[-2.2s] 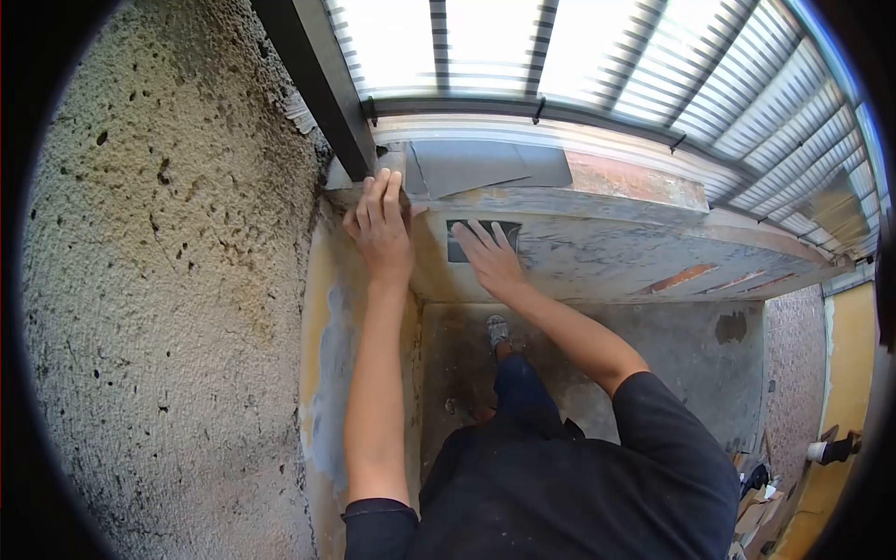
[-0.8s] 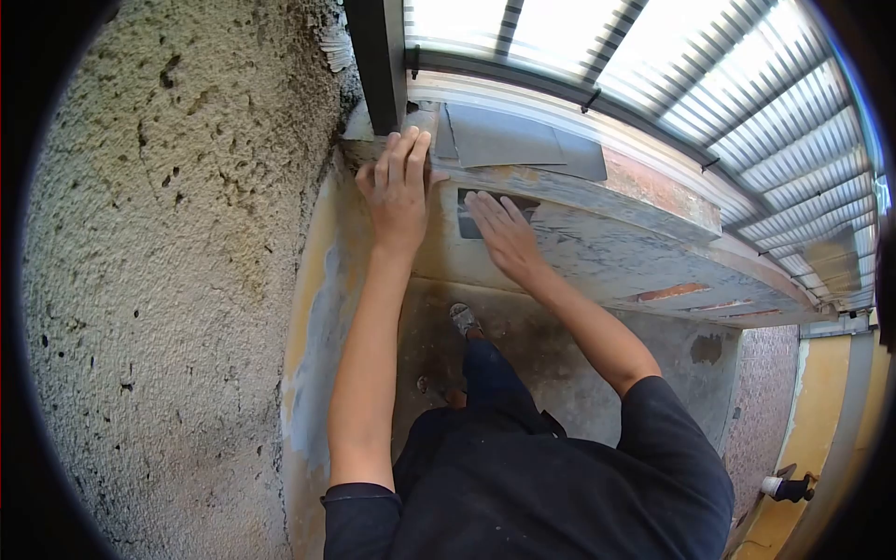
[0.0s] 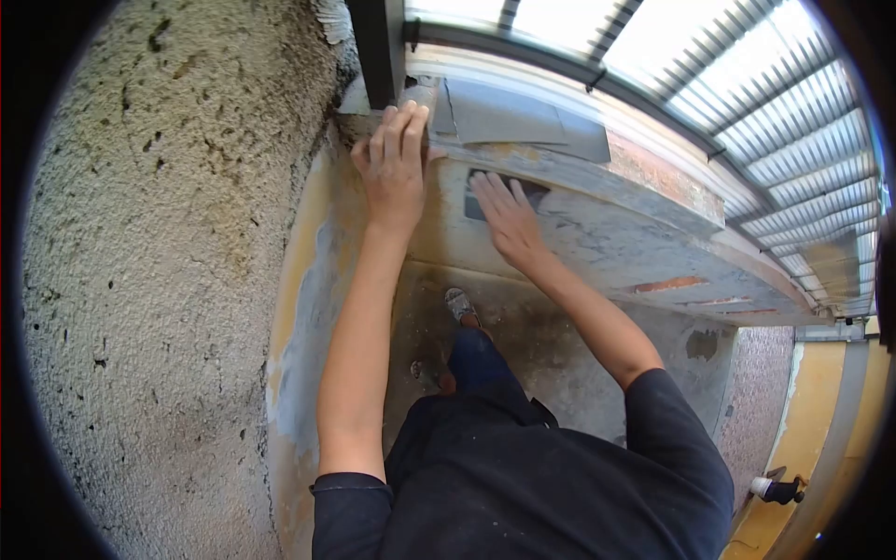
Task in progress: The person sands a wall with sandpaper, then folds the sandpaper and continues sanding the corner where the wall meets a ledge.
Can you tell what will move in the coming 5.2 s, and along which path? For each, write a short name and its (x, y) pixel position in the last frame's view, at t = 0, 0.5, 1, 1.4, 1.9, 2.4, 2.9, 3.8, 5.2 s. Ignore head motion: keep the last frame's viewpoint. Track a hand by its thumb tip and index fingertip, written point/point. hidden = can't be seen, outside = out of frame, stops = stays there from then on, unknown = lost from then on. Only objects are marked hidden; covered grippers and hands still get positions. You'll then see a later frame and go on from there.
dark folded sandpaper: (503, 196) (491, 195) (516, 192) (512, 191) (536, 197) (537, 197) (539, 198) (533, 195) (516, 191)
left hand: (435, 146)/(422, 106) (432, 149)/(422, 109) (438, 148)/(424, 108) (436, 147)/(426, 109) (436, 147)/(425, 108) (437, 146)/(424, 109) (427, 139)/(418, 105) (423, 141)/(418, 107) (418, 140)/(418, 107)
right hand: (504, 216)/(484, 181) (492, 214)/(471, 179) (517, 214)/(497, 179) (512, 212)/(493, 178) (530, 215)/(513, 181) unknown

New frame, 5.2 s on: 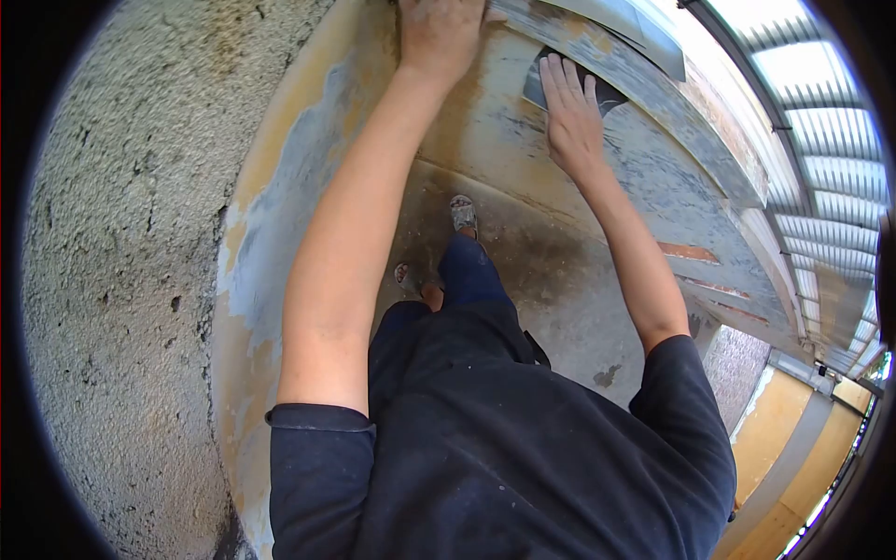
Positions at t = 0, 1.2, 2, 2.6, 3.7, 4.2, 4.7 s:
dark folded sandpaper: (570, 85) (600, 110) (555, 94) (584, 105) (568, 92) stops
left hand: outside outside (503, 8)/outside stops
right hand: (567, 110)/(555, 68) (591, 123)/(575, 84) (548, 111)/(527, 76) (571, 118)/(553, 81) (558, 112)/(538, 73) stops

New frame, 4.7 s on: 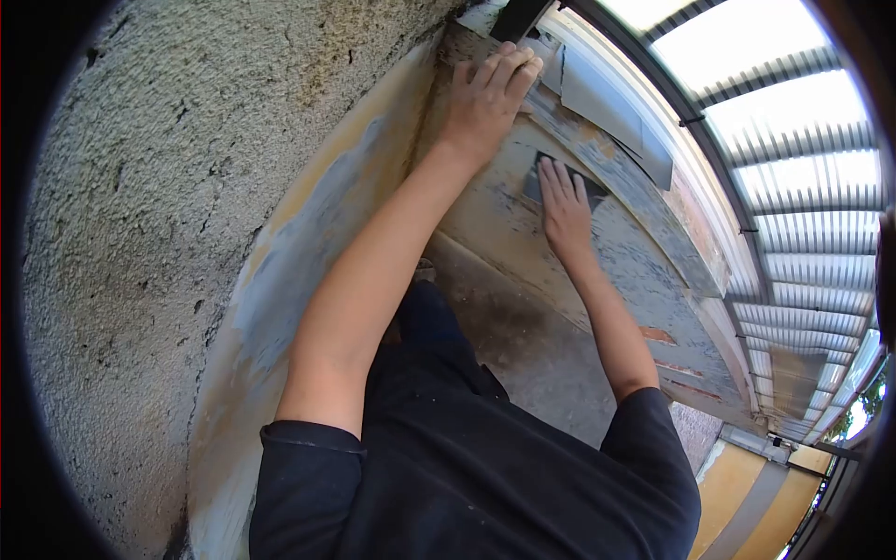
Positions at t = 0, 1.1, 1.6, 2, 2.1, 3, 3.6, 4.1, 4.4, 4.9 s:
dark folded sandpaper: (563, 185) (564, 236) (521, 253) (554, 247) (557, 249) (530, 282) (531, 265) (560, 224) (518, 200) (553, 185)
left hand: (528, 100)/(542, 61) (519, 127)/(517, 77) (512, 260)/(519, 248) (537, 252)/(531, 244) (544, 254)/(532, 243) (519, 277)/(505, 249) (531, 263)/(528, 244) (547, 221)/(538, 206) (546, 210)/(524, 190) (577, 194)/(557, 164)
right hand: (551, 200)/(543, 165) (573, 222)/(558, 217) (542, 227)/(520, 229) (563, 224)/(545, 223) (564, 228)/(547, 225) (539, 280)/(528, 239) (540, 237)/(524, 216) (578, 227)/(578, 190) (635, 226)/(638, 203) (663, 207)/(660, 182)

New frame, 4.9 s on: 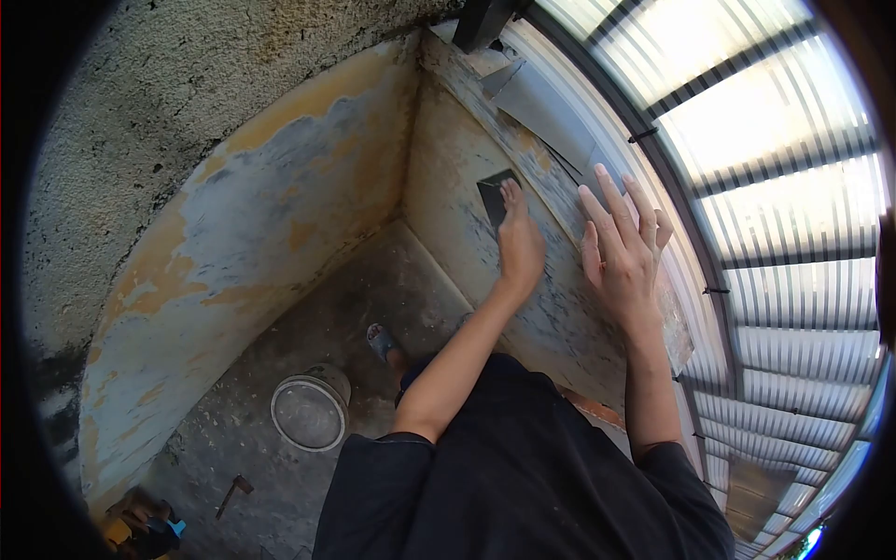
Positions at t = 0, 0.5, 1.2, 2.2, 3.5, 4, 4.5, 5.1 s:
dark folded sandpaper: (500, 200) (515, 221) (511, 214) (510, 214) (496, 200) (515, 218) (500, 199) (503, 202)
left hand: (524, 216)/(509, 181) (537, 236)/(527, 194) (530, 228)/(519, 189) (532, 224)/(514, 184) (524, 215)/(504, 175) (538, 226)/(519, 185) (536, 212)/(514, 175) (541, 216)/(519, 179)
right hand: (596, 230)/(588, 193) (580, 213)/(577, 166) (581, 213)/(563, 179) (579, 211)/(556, 185) (577, 218)/(556, 196) (573, 214)/(553, 192) stops

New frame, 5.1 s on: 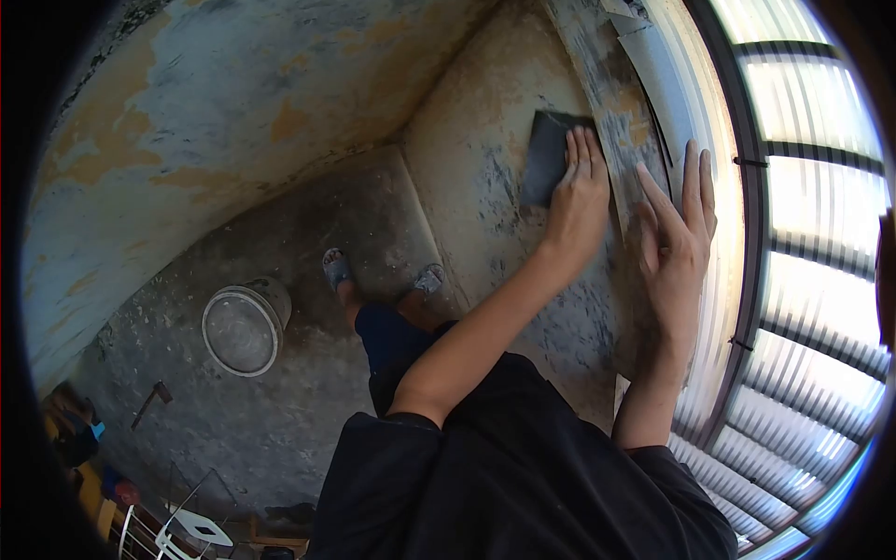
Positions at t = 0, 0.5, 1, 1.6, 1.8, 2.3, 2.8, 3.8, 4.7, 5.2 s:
dark folded sandpaper: (557, 158) (560, 166) (566, 190) (552, 153) (558, 167) (553, 146) (564, 188) (546, 133) (564, 193) (554, 159)
left hand: (593, 191)/(587, 141) (590, 192)/(584, 141) (593, 208)/(590, 154) (582, 181)/(577, 126) (587, 190)/(582, 137) (590, 184)/(584, 133) (596, 212)/(592, 161) (581, 170)/(577, 118) (592, 213)/(592, 164) (589, 191)/(586, 136)

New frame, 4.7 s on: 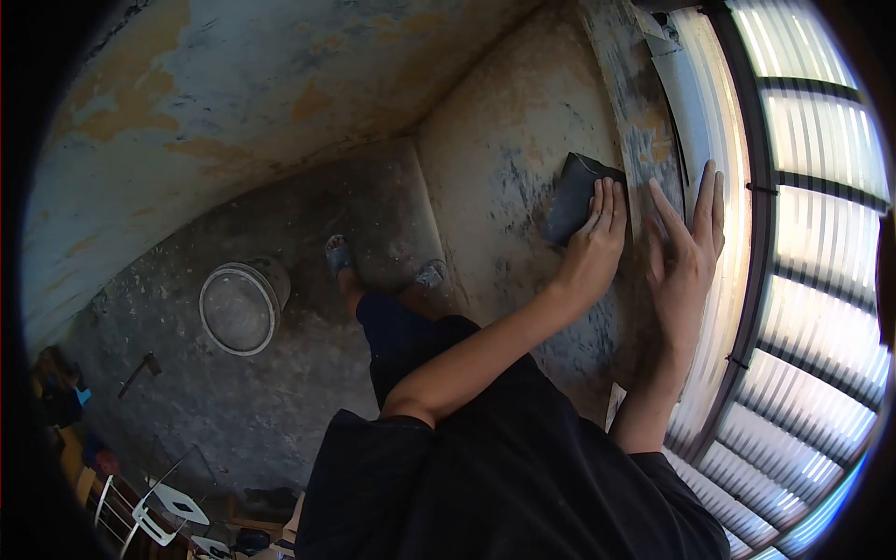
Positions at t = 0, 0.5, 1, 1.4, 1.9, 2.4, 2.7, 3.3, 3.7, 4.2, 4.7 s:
dark folded sandpaper: (581, 200) (575, 167) (576, 159) (576, 173) (582, 201) (577, 181) (583, 223) (498, 233) (490, 218) (506, 220) (508, 207)
left hand: (606, 223)/(611, 175) (605, 201)/(608, 148) (609, 194)/(604, 145) (606, 201)/(606, 151) (607, 225)/(612, 175) (607, 207)/(610, 158) (594, 248)/(605, 202) (492, 219)/(508, 191) (442, 178)/(436, 157) (485, 200)/(483, 183) (498, 170)/(498, 154)
right hand: (661, 221)/(654, 184) (662, 224)/(654, 186) (664, 224)/(659, 185) (663, 223)/(660, 184) (663, 222)/(656, 187) (661, 226)/(652, 198) (663, 227)/(657, 197) (541, 240)/(566, 219) (500, 217)/(503, 200) (519, 216)/(523, 197) (522, 204)/(543, 207)

